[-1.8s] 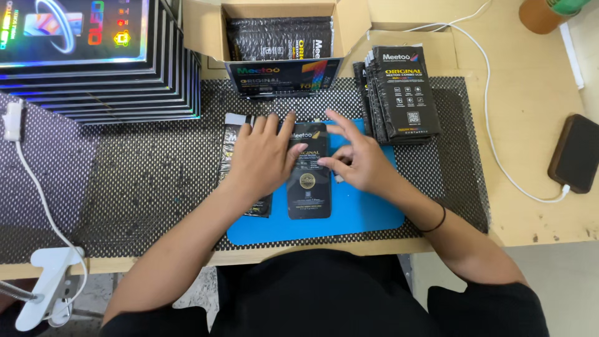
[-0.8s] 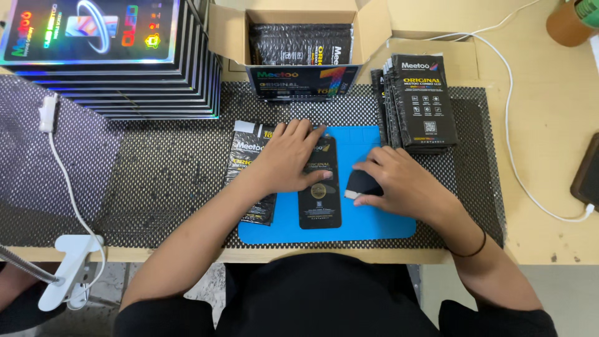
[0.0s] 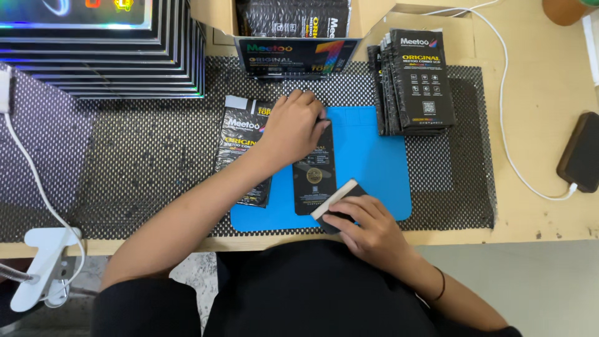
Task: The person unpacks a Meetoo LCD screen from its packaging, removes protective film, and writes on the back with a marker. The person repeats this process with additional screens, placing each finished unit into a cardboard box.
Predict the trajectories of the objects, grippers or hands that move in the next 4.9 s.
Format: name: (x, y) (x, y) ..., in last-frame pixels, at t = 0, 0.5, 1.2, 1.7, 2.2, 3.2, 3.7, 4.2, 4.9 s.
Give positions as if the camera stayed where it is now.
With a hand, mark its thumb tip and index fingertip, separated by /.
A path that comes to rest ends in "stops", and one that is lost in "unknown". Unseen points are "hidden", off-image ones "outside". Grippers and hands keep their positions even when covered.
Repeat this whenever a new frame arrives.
black squeegee with white edge: (339, 205) (339, 203) (342, 205) (328, 212) (324, 208) (299, 145) (303, 119) (308, 203) (335, 206)
left hand: (323, 126)/(317, 119) (323, 126)/(319, 119) (323, 123)/(319, 125) (335, 126)/(326, 115) (320, 117)/(322, 114) (309, 95)/(307, 94) (284, 102)/(286, 105) (304, 133)/(298, 122) (304, 133)/(298, 122)
right hand: (337, 221)/(326, 219) (336, 218)/(325, 216) (330, 224)/(324, 216) (316, 227)/(310, 219) (315, 225)/(308, 218) (303, 158)/(297, 157) (310, 119)/(304, 108) (307, 200)/(304, 200) (328, 210)/(328, 210)

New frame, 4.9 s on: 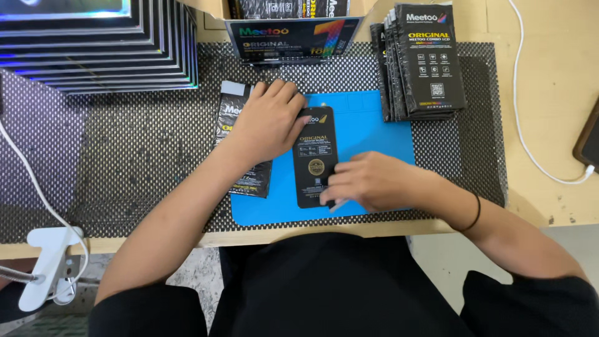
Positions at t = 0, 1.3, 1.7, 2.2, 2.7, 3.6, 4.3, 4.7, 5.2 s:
phone LCD screen: (315, 157) (321, 158) (313, 153) (295, 144) (332, 93) (371, 73) (369, 74) (364, 72) (421, 46)
black squeegee with white edge: (341, 202) (406, 167) stops
left hand: (306, 121)/(299, 109) (324, 141)/(304, 112) (319, 122)/(285, 127) (289, 99)/(277, 133) (328, 124)/(322, 105) (351, 156)/(366, 157) (352, 156)/(360, 147) (353, 158)/(351, 142) (354, 160)/(364, 140)
right hand: (333, 201)/(333, 200) (335, 150)/(339, 136) (342, 146)/(322, 124) (354, 125)/(329, 116) (343, 143)/(330, 148) (383, 118)/(367, 120) (374, 124)/(361, 123) (364, 128)/(353, 125) (423, 97)/(404, 93)

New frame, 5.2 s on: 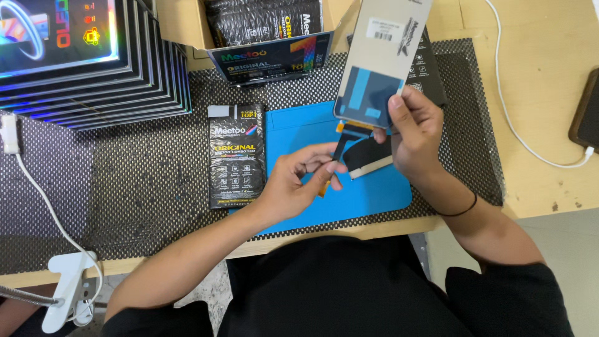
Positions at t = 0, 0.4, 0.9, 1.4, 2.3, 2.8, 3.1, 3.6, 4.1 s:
phone LCD screen: (382, 54) (392, 43) (367, 59) (347, 75) (304, 110) (298, 139) (306, 126) (303, 107) (338, 123)
left hand: (335, 166)/(342, 147) (344, 188)/(348, 161) (350, 227)/(353, 210) (349, 223)/(348, 213) (297, 137)/(287, 113) (284, 108)/(274, 90) (278, 103)/(264, 95) (246, 105)/(235, 102) (309, 146)/(264, 130)
right hand: (396, 100)/(379, 98) (408, 83)/(393, 78) (383, 96)/(368, 99) (366, 109)/(352, 116) (335, 154)/(330, 157) (333, 157)/(321, 156) (344, 132)/(337, 131) (375, 131)/(370, 94) (385, 108)/(388, 102)

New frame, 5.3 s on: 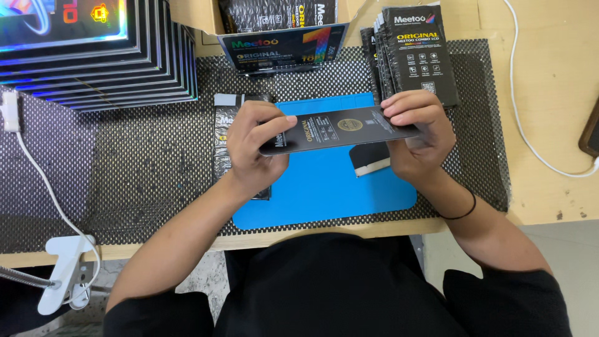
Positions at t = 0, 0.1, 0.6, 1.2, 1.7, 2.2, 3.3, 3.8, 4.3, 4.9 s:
phone LCD screen: (339, 129) (339, 129) (324, 97) (353, 130) (335, 167) (334, 162) (353, 119) (346, 125) (344, 124) (353, 154)
left hand: (290, 123)/(296, 120) (291, 124)/(297, 121) (299, 113)/(285, 104) (326, 148)/(316, 113) (341, 188)/(331, 177) (332, 185)/(339, 186) (292, 120)/(287, 122) (293, 122)/(285, 131) (290, 119)/(284, 127) (316, 140)/(320, 143)
right hand: (383, 125)/(390, 124) (383, 125)/(389, 123) (380, 120)/(376, 104) (367, 131)/(378, 121) (348, 178)/(336, 167) (341, 173)/(338, 170) (397, 123)/(407, 118) (389, 129)/(398, 130) (385, 129)/(395, 132) (364, 174)/(372, 160)

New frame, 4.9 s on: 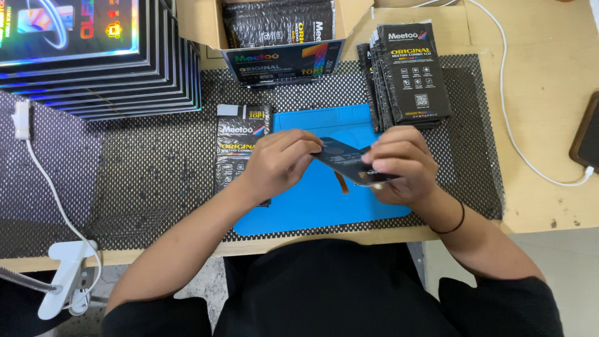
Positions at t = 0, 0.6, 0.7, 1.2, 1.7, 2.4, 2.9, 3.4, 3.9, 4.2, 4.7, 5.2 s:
phone LCD screen: (351, 161) (351, 175) (352, 179) (352, 181) (341, 170) (320, 150) (298, 113) (326, 149) (315, 166) stops
black marker pen: (273, 84) (273, 84) (273, 84) (273, 84) (273, 84) (273, 84) (273, 84) (273, 84) (273, 84) (273, 82) (286, 108) (322, 130)
left hand: (315, 148)/(319, 151) (322, 157)/(325, 164) (324, 159)/(327, 166) (328, 162)/(331, 167) (325, 162)/(333, 163) (313, 154)/(306, 143) (296, 119)/(277, 99) (301, 124)/(300, 136) (265, 115)/(246, 102) (259, 104)/(254, 85) (266, 106)/(257, 93) (313, 143)/(309, 137)
right hand: (361, 180)/(369, 166) (345, 196)/(367, 181) (348, 193)/(367, 186) (354, 190)/(365, 190) (335, 179)/(358, 162) (361, 136)/(362, 136) (341, 156)/(340, 159) (350, 139)/(335, 126) (339, 158)/(327, 145) (335, 159)/(329, 148) (338, 152)/(331, 142) (337, 142)/(339, 111)

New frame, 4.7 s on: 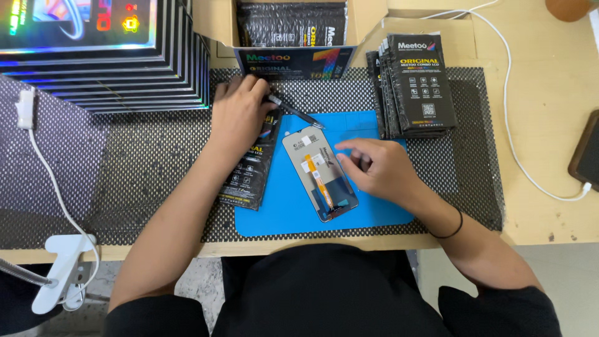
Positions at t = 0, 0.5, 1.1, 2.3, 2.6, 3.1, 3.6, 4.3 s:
phone LCD screen: (320, 174) (320, 174) (320, 174) (322, 177) (327, 185) stops
black marker pen: (295, 111) (334, 135) (342, 166) (373, 157) (367, 163) stops
black Meetoo bubble pouch: (250, 159) (250, 159) (250, 159) (250, 159) (230, 147) stops
left hand: (272, 108)/(265, 95) (321, 147)/(318, 140) (334, 174)/(342, 181) (302, 166)/(312, 138) (314, 188)/(308, 148) stops
right hand: (343, 158)/(337, 147) (344, 147)/(348, 117) (330, 164)/(335, 161) (326, 162)/(333, 159) (322, 163)/(333, 164) (323, 163)/(341, 169) stops

